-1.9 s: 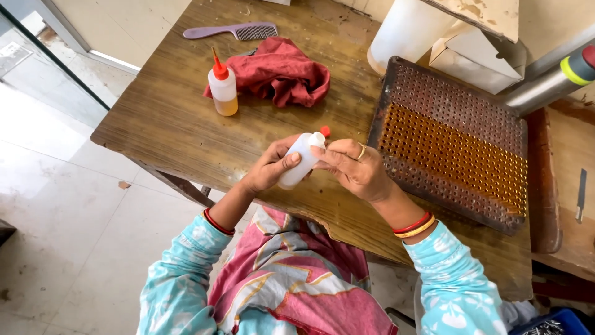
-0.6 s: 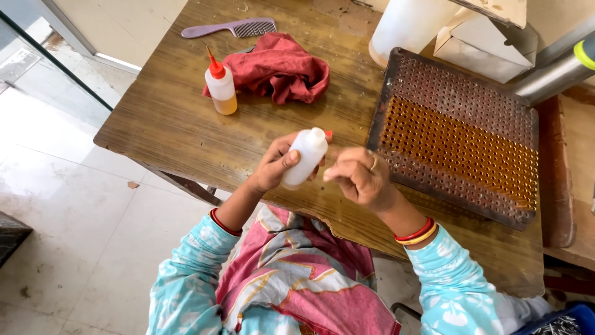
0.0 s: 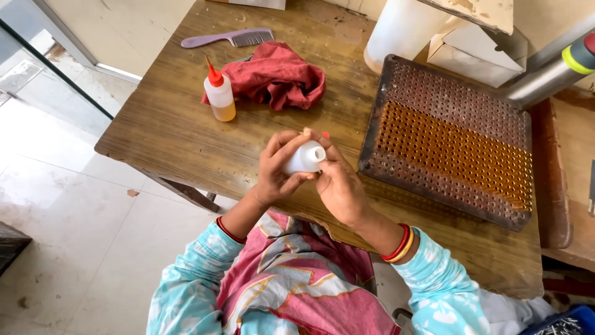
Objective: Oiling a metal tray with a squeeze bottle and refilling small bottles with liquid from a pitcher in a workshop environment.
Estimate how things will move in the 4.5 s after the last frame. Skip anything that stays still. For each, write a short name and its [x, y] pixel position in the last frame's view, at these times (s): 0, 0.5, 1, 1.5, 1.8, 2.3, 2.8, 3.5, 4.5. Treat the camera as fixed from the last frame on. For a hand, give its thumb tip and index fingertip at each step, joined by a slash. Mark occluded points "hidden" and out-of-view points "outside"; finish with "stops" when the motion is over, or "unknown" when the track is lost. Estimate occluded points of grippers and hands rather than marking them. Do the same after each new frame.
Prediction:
uncapped translucent plastic bottle: [305, 157] [311, 180] [316, 188] [331, 164] [333, 167] [332, 164] [317, 172] [296, 140] [294, 129]
squeeze bottle with red nozzle: [219, 96] [219, 96] [219, 96] [219, 96] [219, 96] [219, 96] [219, 96] [223, 94] [291, 157]
left hand: [316, 175]/[307, 134] [318, 199]/[304, 149] [319, 209]/[306, 139] [317, 188]/[324, 133] [319, 189]/[329, 155] [329, 179]/[325, 161] [322, 180]/[307, 166] [240, 106]/[209, 82] [294, 183]/[283, 149]
right hand: [325, 160]/[312, 132] [325, 159]/[310, 157] [321, 165]/[309, 168] [321, 176]/[322, 146] [313, 186]/[315, 156] [311, 178]/[323, 148] [303, 183]/[312, 155] [281, 156]/[295, 130] [272, 174]/[289, 133]

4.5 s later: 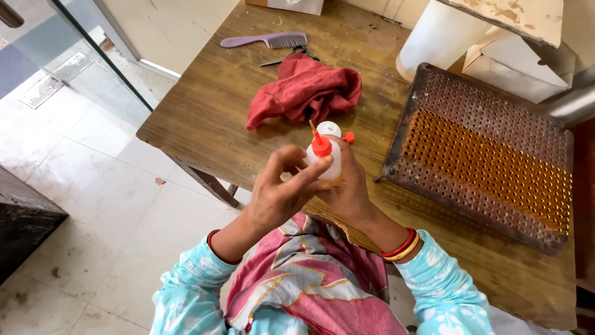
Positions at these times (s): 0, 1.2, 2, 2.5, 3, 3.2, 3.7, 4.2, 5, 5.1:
left hand: [326, 186]/[320, 152] [331, 186]/[335, 165] [325, 174]/[327, 140] [323, 170]/[326, 142] [321, 168]/[325, 141] [323, 175]/[314, 143] [301, 153]/[300, 152] [315, 169]/[314, 160] stops
right hand: [303, 176]/[325, 137] [311, 180]/[326, 147] [311, 193]/[327, 143] [311, 190]/[335, 141] [311, 189]/[337, 141] [312, 186]/[340, 137] stops

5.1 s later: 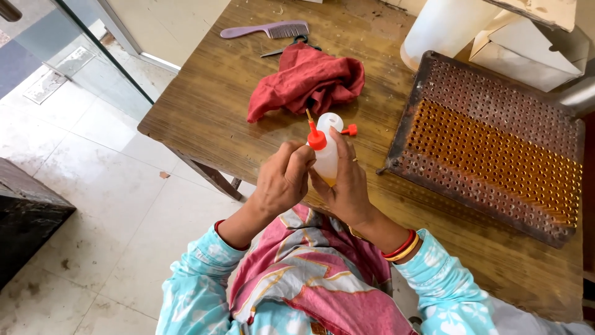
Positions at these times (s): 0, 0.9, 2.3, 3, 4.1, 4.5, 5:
uncapped translucent plastic bottle: [330, 125] [330, 125] [330, 125] [330, 125] [330, 125] [321, 114] [330, 75]
squeeze bottle with red nozzle: [324, 157] [330, 153] [345, 155] [341, 156] [368, 135] [357, 157] [357, 150]
left hand: [311, 162]/[312, 149] [313, 163]/[315, 149] [339, 159]/[338, 133] [331, 162]/[336, 135] [304, 126]/[295, 110] [325, 115]/[319, 91] [315, 61]/[330, 48]
right hand: [310, 171]/[336, 128] [317, 163]/[341, 124] [367, 150]/[338, 140] [361, 156]/[337, 135] [380, 138]/[372, 113] [349, 161]/[368, 138] [354, 150]/[376, 119]

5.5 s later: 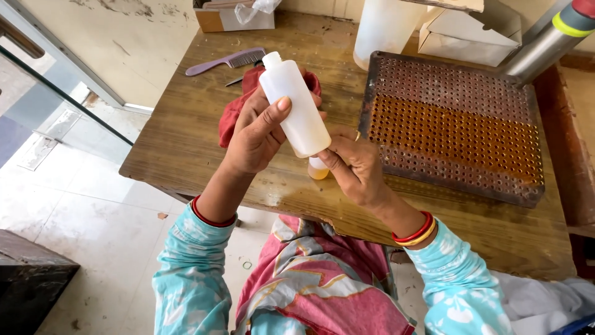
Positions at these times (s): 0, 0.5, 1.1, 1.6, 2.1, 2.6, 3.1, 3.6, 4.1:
uncapped translucent plastic bottle: [294, 105] [272, 122] [286, 126] stops
left hand: [283, 101]/[297, 72] [281, 127]/[266, 99] [303, 155]/[279, 120] [314, 147]/[312, 118] [314, 151]/[306, 122] [289, 140]/[291, 126] [317, 156]/[315, 152] [352, 125]/[330, 102] [361, 48]/[370, 6]
right hand: [319, 152]/[312, 148] [390, 124]/[354, 108] [402, 115]/[335, 114] [389, 127]/[329, 143] [350, 183]/[321, 148] [357, 179]/[333, 139] [365, 178]/[326, 159] [428, 99]/[360, 85] [454, 118]/[435, 111]

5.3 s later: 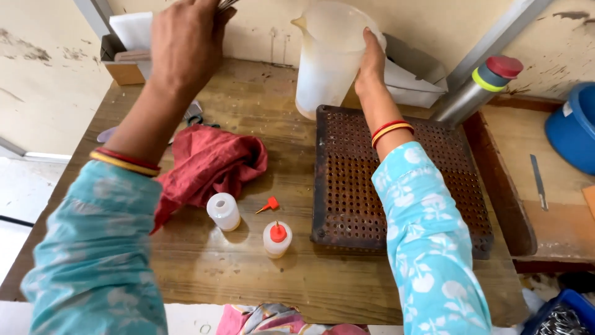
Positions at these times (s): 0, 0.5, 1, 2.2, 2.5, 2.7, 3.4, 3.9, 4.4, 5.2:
translucent plastic pitcher: [333, 58] [322, 63] [306, 71] [231, 125] [217, 130] [213, 130] [213, 130] [216, 128] [211, 135] [213, 134]
stained cardboard sheet: [226, 5] [154, 140] [152, 147] stops
left hand: [226, 10]/[221, 3] [117, 175]/[119, 160] [178, 228]/[161, 191] [232, 237]/[211, 204] [230, 236]/[207, 202] [227, 234]/[203, 202] [227, 234]/[202, 202] [227, 235]/[204, 202] [230, 235]/[205, 203] [233, 235]/[206, 202]

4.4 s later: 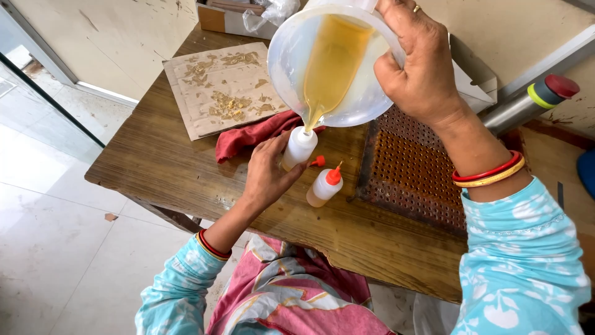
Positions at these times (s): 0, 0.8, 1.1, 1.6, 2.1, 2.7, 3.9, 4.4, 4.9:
right hand: [395, 52]/[372, 16] [398, 51]/[374, 5] [401, 46]/[378, 11] [401, 48]/[380, 12] [402, 47]/[380, 10] [406, 49]/[383, 14] [407, 55]/[381, 22] [403, 52]/[380, 18] [406, 57]/[382, 20]

